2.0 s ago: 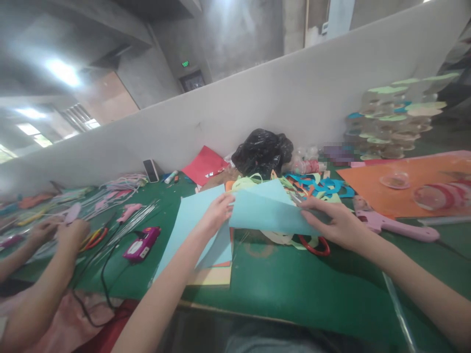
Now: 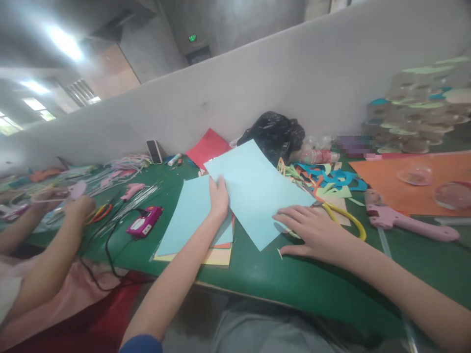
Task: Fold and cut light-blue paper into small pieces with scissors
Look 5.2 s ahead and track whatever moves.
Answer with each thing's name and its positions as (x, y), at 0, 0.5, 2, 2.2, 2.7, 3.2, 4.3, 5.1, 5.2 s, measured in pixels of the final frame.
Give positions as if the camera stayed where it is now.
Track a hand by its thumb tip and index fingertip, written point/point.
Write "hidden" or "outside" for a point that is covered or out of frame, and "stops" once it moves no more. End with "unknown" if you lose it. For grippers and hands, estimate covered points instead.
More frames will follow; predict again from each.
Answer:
light-blue paper sheet: (256, 191) (264, 184) (274, 167) (275, 164) (274, 174) (284, 169) (275, 183) stops
left hand: (221, 177)/(218, 170) (228, 179)/(227, 175) (248, 180)/(249, 176) (257, 188)/(257, 185) (252, 191)/(251, 188) (249, 186)/(247, 185) (260, 183)/(259, 178) stops
right hand: (281, 249)/(274, 221) (289, 219)/(276, 216) (312, 183)/(307, 187) (317, 183)/(309, 184) (314, 191)/(307, 193) (320, 172)/(314, 179) (298, 187)/(299, 194) (297, 189)/(306, 200) (297, 188)/(304, 199)

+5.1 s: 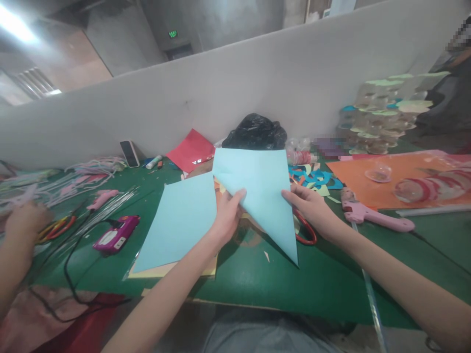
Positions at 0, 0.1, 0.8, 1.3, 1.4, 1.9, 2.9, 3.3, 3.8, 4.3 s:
light-blue paper sheet: (262, 186) (262, 186) (264, 187) (267, 194) (266, 192) (253, 180) (268, 185) (277, 184) (284, 177) (289, 172)
left hand: (247, 188)/(245, 181) (246, 188)/(245, 181) (249, 190)/(246, 184) (248, 191)/(246, 190) (247, 191)/(245, 190) (238, 184)/(231, 175) (270, 210)/(266, 195) (268, 202)/(265, 198) (270, 211)/(270, 227) (269, 212)/(262, 224)
right hand: (281, 191)/(290, 201) (281, 191)/(289, 201) (280, 196)/(282, 202) (282, 194)/(282, 199) (281, 193)/(283, 200) (273, 215)/(276, 220) (282, 191)/(283, 199) (284, 188)/(291, 199) (290, 185)/(296, 199) (297, 181)/(301, 192)

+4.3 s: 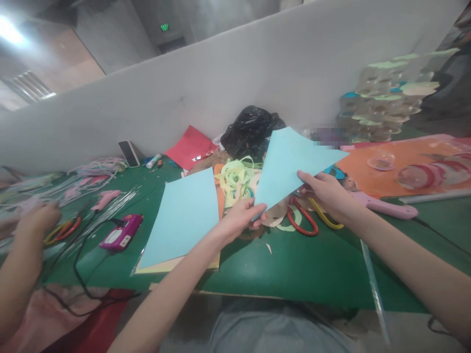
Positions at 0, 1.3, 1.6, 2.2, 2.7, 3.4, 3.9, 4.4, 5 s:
left hand: (270, 205)/(262, 217) (268, 199)/(260, 210) (268, 200)/(258, 212) (267, 201)/(255, 210) (266, 201)/(258, 211) (266, 202)/(261, 211) (266, 203)/(257, 212) stops

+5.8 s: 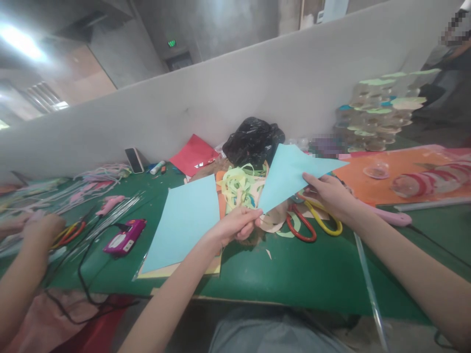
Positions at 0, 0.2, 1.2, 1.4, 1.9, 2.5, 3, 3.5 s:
light-blue paper sheet: (291, 173) (291, 170) (277, 202) (275, 200) (275, 193) (273, 198) (271, 196) (270, 195)
left hand: (264, 211)/(259, 227) (264, 210)/(257, 228) (268, 209)/(270, 213) (263, 205)/(265, 207) (260, 202)/(263, 213) (257, 200)/(259, 200) stops
right hand: (300, 175)/(306, 185) (299, 175)/(306, 186) (286, 196)/(287, 205) (285, 198)/(288, 206) (282, 200)/(299, 207) (282, 196)/(282, 203) (283, 198)/(282, 204) (284, 202)/(283, 208)

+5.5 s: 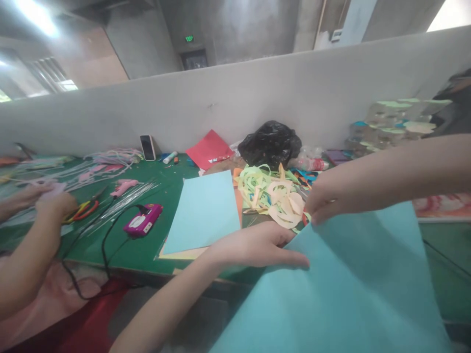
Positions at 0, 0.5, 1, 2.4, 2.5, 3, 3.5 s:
light-blue paper sheet: (346, 284) (335, 247) (354, 210) (289, 197) (289, 194) (286, 181) (260, 160)
left hand: (319, 271)/(287, 267) (310, 227)/(297, 229) (288, 202)/(276, 218) (225, 210)/(215, 223) (222, 210)/(212, 222) (262, 187)/(258, 192) (249, 172)/(244, 172)
right hand: (313, 220)/(333, 227) (321, 198)/(335, 203) (344, 163)/(355, 165) (301, 153)/(303, 162) (298, 155)/(298, 163) (299, 139)/(296, 139) (314, 215)/(326, 217)

